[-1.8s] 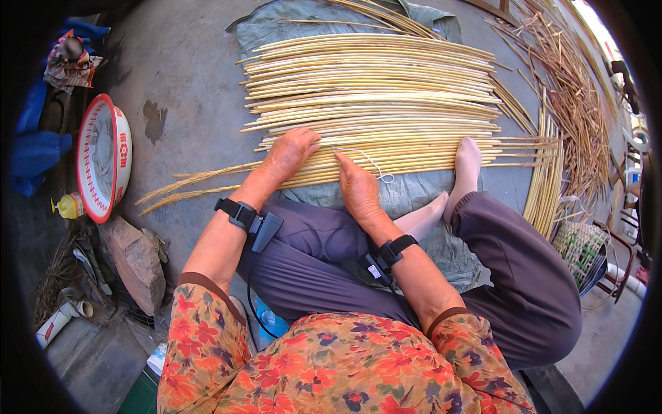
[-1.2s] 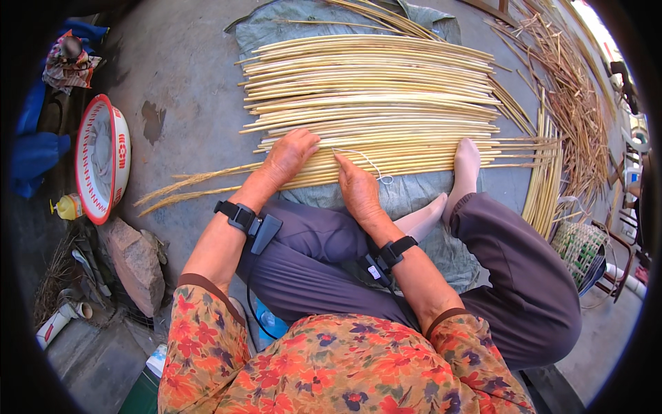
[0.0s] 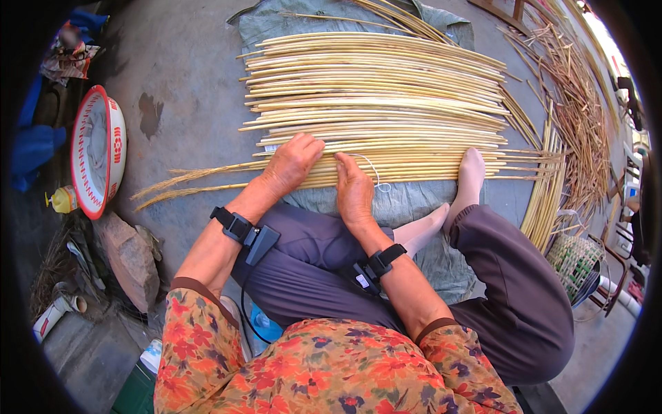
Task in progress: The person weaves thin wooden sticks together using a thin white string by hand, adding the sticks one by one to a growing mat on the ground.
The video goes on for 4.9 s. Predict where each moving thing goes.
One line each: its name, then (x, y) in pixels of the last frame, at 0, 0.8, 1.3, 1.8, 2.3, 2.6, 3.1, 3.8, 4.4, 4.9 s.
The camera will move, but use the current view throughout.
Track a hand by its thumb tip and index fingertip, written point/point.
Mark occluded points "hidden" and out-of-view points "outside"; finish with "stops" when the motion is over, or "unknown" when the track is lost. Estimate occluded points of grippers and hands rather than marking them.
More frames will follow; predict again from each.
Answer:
thin white string: (372, 168) (344, 149) (341, 162) (341, 154) (338, 168) (343, 176) (364, 112) (350, 125) (361, 125) (347, 105)
left hand: (319, 155)/(322, 146) (320, 154)/(323, 145) (318, 153)/(326, 141) (321, 153)/(327, 142) (320, 152)/(325, 142) (320, 151)/(326, 139) (317, 150)/(325, 140) (321, 146)/(324, 135) (323, 146)/(328, 134) (326, 150)/(330, 136)
right hand: (338, 163)/(338, 156) (345, 140)/(334, 161) (343, 145)/(334, 155) (343, 136)/(339, 146) (346, 138)/(359, 136) (333, 131)/(340, 131) (407, 35)/(406, 41) (365, 120)/(362, 115) (368, 126)/(367, 121) (356, 78)/(352, 90)

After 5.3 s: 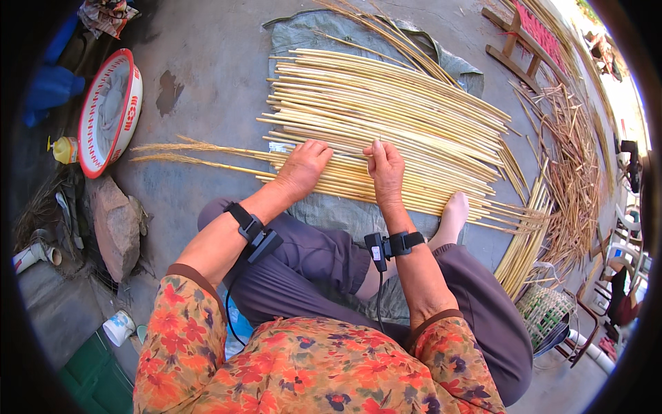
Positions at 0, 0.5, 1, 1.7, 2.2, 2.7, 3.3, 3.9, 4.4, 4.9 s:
thin white string: (360, 155) (339, 180) (340, 188) (346, 175) (342, 167) stops
right hand: (373, 140)/(365, 153) (338, 205)/(346, 204) (349, 199)/(353, 198) (351, 180)/(348, 176) (344, 172)/(345, 172) (339, 181)/(340, 173) stops

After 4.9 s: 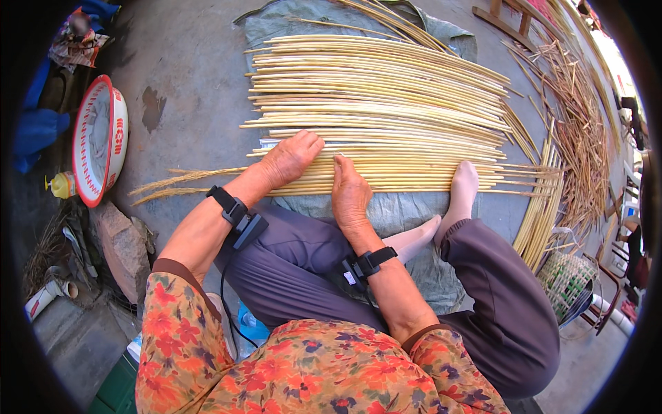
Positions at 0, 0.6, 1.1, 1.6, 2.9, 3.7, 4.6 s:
right hand: (336, 164)/(337, 159) (336, 162)/(338, 158) (336, 161)/(337, 157) (336, 159)/(337, 157) (337, 160)/(337, 158) (339, 154)/(337, 160) (336, 137)/(343, 138)

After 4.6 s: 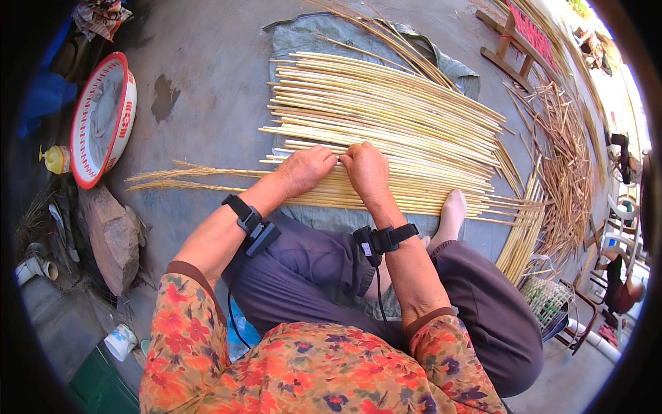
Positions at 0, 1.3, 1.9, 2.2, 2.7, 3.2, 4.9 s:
thin white string: (341, 162) (349, 154) (358, 144) (353, 135) (368, 162) (384, 179) (372, 177)
left hand: (325, 169)/(326, 165) (327, 170)/(331, 162) (329, 173)/(335, 159) (331, 177)/(337, 160) (332, 172)/(334, 163) (313, 150)/(317, 146) (319, 158)/(324, 151)
right hand: (343, 156)/(349, 158) (363, 151)/(359, 145) (360, 135)/(357, 137) (354, 121)/(350, 120) (381, 147)/(381, 148) (422, 173)/(421, 170) (345, 178)/(347, 169)

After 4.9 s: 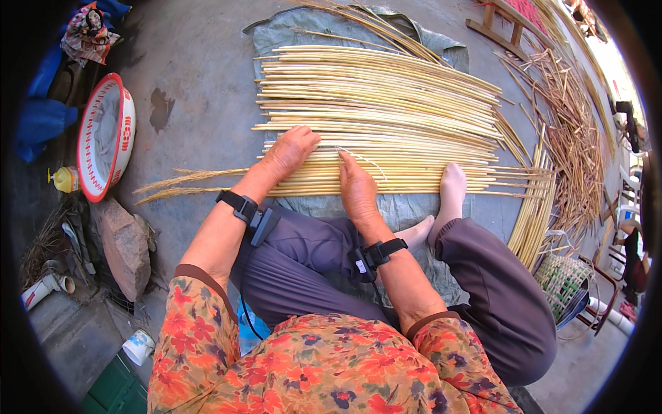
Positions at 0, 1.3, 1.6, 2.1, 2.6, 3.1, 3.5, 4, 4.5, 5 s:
thin white string: (368, 160) (369, 162) (370, 162) (372, 163) (375, 164) (372, 168) (371, 168) (370, 169) (340, 158) (337, 138)
right hand: (340, 164)/(342, 156) (342, 168)/(339, 154) (338, 165)/(338, 153) (340, 162)/(340, 154) (339, 156)/(340, 155) (337, 138)/(341, 159) (338, 153)/(336, 159) (337, 138)/(338, 159) (346, 132)/(337, 145) (338, 135)/(345, 136)

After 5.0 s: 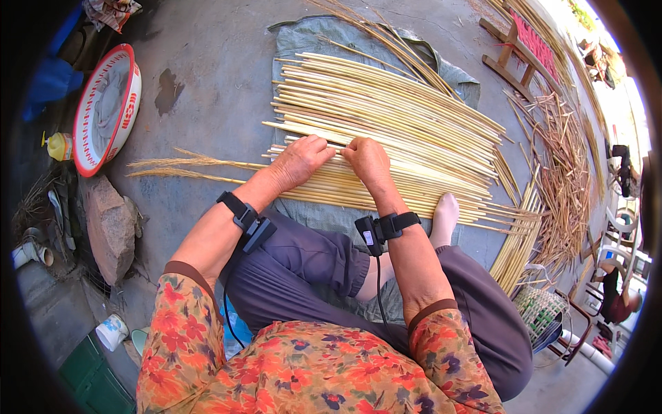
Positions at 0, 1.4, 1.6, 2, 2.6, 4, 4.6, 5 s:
thin white string: (342, 153) (360, 141) (355, 146) (357, 147) (349, 128) (357, 167) (350, 167) (363, 174)
left hand: (322, 161)/(330, 152) (325, 167)/(334, 152) (326, 168)/(334, 153) (326, 169)/(335, 153) (328, 174)/(337, 152) (320, 145)/(323, 142) (320, 155)/(327, 147) (323, 158)/(330, 149)
right hand: (343, 150)/(349, 152) (383, 133)/(376, 125) (375, 138)/(371, 134) (365, 139)/(367, 138) (360, 106)/(354, 104) (370, 176)/(367, 176) (354, 171)/(355, 170) (346, 180)/(348, 165)

